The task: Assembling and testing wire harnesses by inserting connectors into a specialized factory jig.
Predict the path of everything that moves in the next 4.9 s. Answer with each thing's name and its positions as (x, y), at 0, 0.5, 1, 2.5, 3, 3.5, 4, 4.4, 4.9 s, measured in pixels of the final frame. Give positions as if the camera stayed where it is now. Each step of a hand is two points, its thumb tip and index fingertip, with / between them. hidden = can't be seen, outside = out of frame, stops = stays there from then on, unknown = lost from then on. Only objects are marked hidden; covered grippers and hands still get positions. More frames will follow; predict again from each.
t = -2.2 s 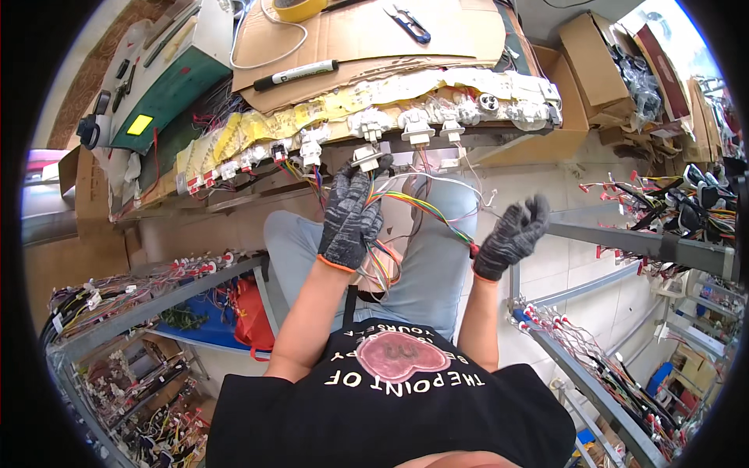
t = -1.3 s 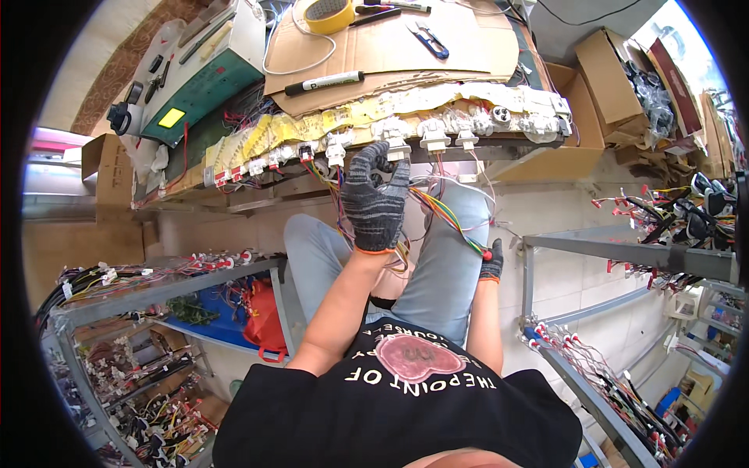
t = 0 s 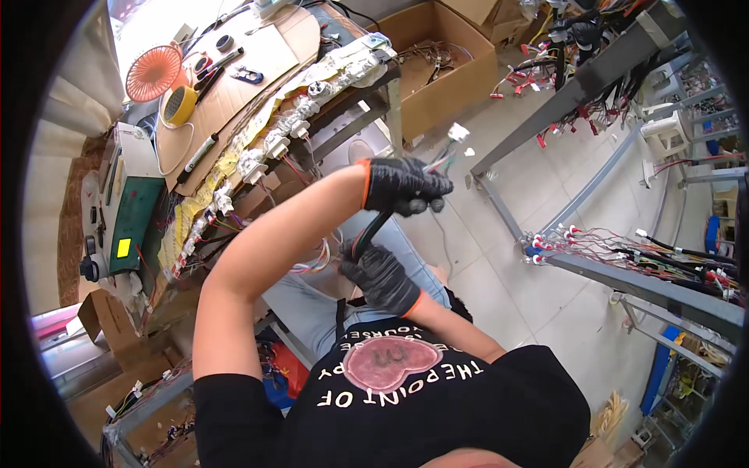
multicolored wire harness with connectors: (324, 250) (301, 248) (322, 227) (339, 209) (342, 217) (342, 214) (330, 203) (332, 202) (337, 206)
left hand: (452, 182)/(442, 200) (370, 199)/(385, 191) (456, 193)/(461, 186) (401, 206)/(414, 190) (400, 208)/(406, 187) (406, 215)/(411, 193) (389, 194)/(395, 171) (385, 183)/(393, 161) (387, 181)/(395, 151)
right hand: (355, 256)/(355, 247) (490, 205)/(481, 212) (475, 204)/(418, 202) (402, 66)/(398, 82) (425, 120)/(404, 113) (405, 105)/(401, 109) (379, 86)/(377, 94) (379, 83)/(375, 92) (366, 114)/(365, 105)

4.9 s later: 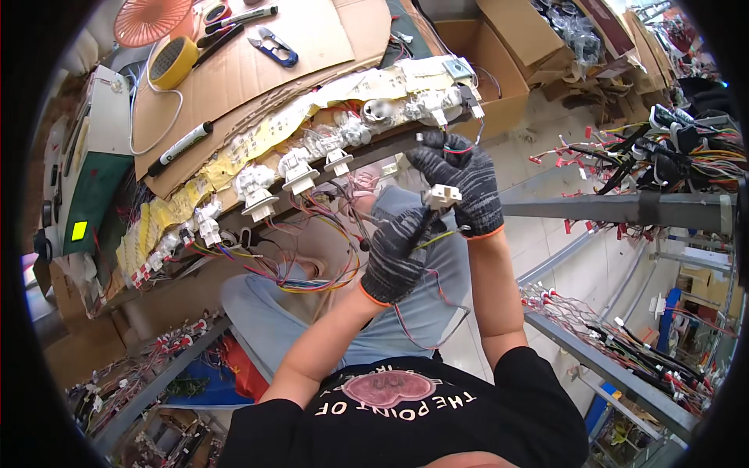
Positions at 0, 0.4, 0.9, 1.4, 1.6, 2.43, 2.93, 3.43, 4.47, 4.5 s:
multicolored wire harness with connectors: (355, 257) (350, 260) (349, 252) (342, 258) (345, 263) (337, 256) (341, 257) (342, 265) (335, 277) (334, 275)
left hand: (414, 236)/(434, 207) (403, 221)/(401, 193) (401, 221)/(395, 204) (358, 212)/(382, 220) (381, 217)/(381, 203) (416, 216)/(407, 184) (423, 221)/(417, 186) (266, 291)/(263, 282) (204, 241)/(210, 246) (205, 240)/(209, 244)
right hand: (423, 159)/(421, 144) (424, 133)/(420, 134) (427, 128)/(423, 132) (470, 170)/(492, 156) (410, 177)/(405, 166) (410, 119)/(405, 110) (394, 115)/(391, 78) (434, 103)/(418, 66) (427, 104)/(417, 69) (425, 104)/(414, 69)

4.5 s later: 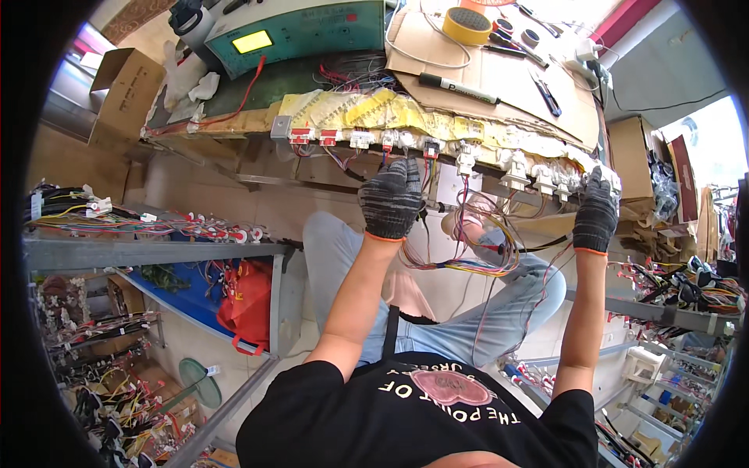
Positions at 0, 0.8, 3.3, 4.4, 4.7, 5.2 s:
multicolored wire harness with connectors: (496, 262) (498, 263) (440, 252) (433, 362) (427, 345) (518, 397)
left hand: (411, 165)/(407, 171) (422, 188)/(419, 169) (330, 321)/(333, 320) (391, 363)/(407, 344) (380, 337)/(376, 326) (555, 446)/(560, 427)
right hand: (598, 194)/(600, 171) (592, 195)/(601, 170) (585, 172)/(596, 176) (572, 275)/(577, 259) (588, 213)/(597, 204) (524, 328)/(532, 301)

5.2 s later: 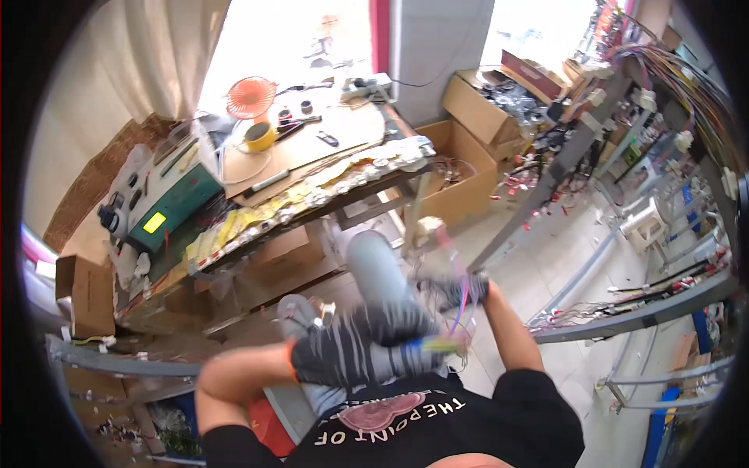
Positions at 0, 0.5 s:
left hand: (437, 344)/(439, 328) outside

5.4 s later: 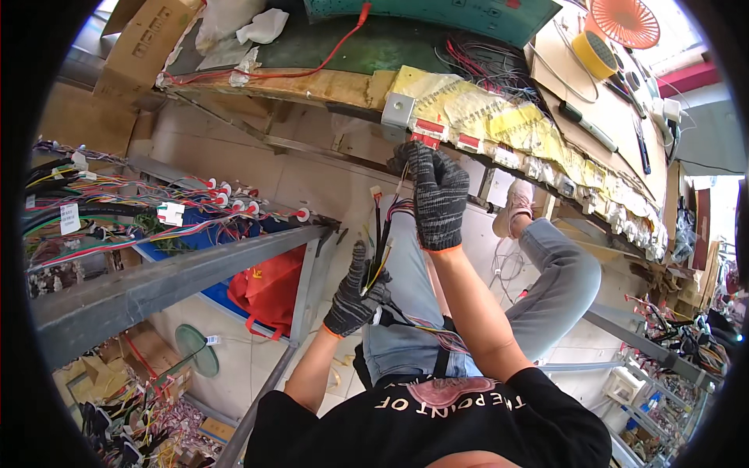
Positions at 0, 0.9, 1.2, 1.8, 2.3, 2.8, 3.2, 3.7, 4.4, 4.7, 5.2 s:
multicolored wire harness with connectors: (427, 328) (434, 350) (443, 338) (454, 321) (453, 321) (460, 325) (465, 327) (466, 324) (477, 316) (480, 306) (479, 317)
left hand: (380, 288)/(362, 245) (402, 302)/(404, 268) (423, 279)/(427, 279) (443, 257)/(446, 257) (445, 257)/(446, 256) (442, 255)/(444, 251) (444, 249)/(447, 251) (452, 248)/(454, 247) (464, 246)/(469, 240) (455, 244)/(455, 227) (417, 280)/(421, 262)
right hand: (414, 154)/(402, 152) (451, 215)/(449, 199) (451, 188)/(456, 177) (457, 162)/(454, 164) (457, 158)/(456, 161) (471, 198)/(467, 180) (494, 178)/(481, 168) (497, 165)/(486, 168) (513, 190)/(500, 188) (510, 186)/(499, 183) (516, 181)/(508, 182)

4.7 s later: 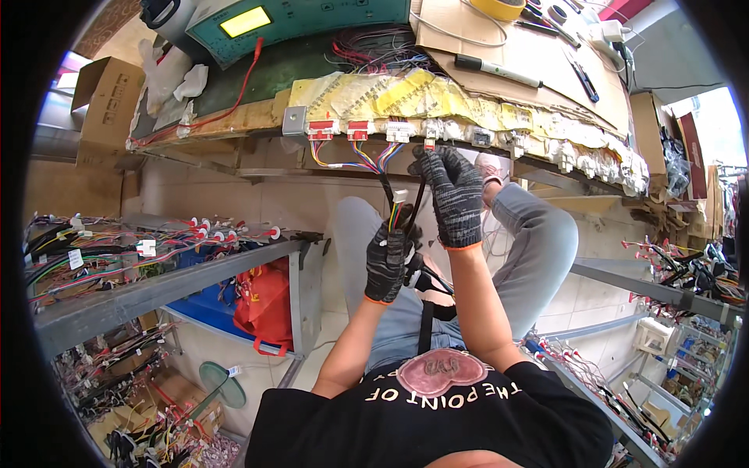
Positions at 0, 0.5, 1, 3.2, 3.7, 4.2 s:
multicolored wire harness with connectors: (435, 283) (433, 295) (470, 289) (460, 282) (515, 327) (471, 280)
left hand: (400, 228)/(401, 212) (367, 269)/(371, 251) (462, 236)/(447, 207) (484, 301)/(480, 295) (506, 337)/(524, 329) (463, 296)/(462, 278)
right hand: (428, 156)/(418, 157) (432, 150)/(428, 154) (474, 164)/(457, 160) (470, 151)/(453, 160) (536, 315)/(533, 291) (498, 288)/(503, 274)

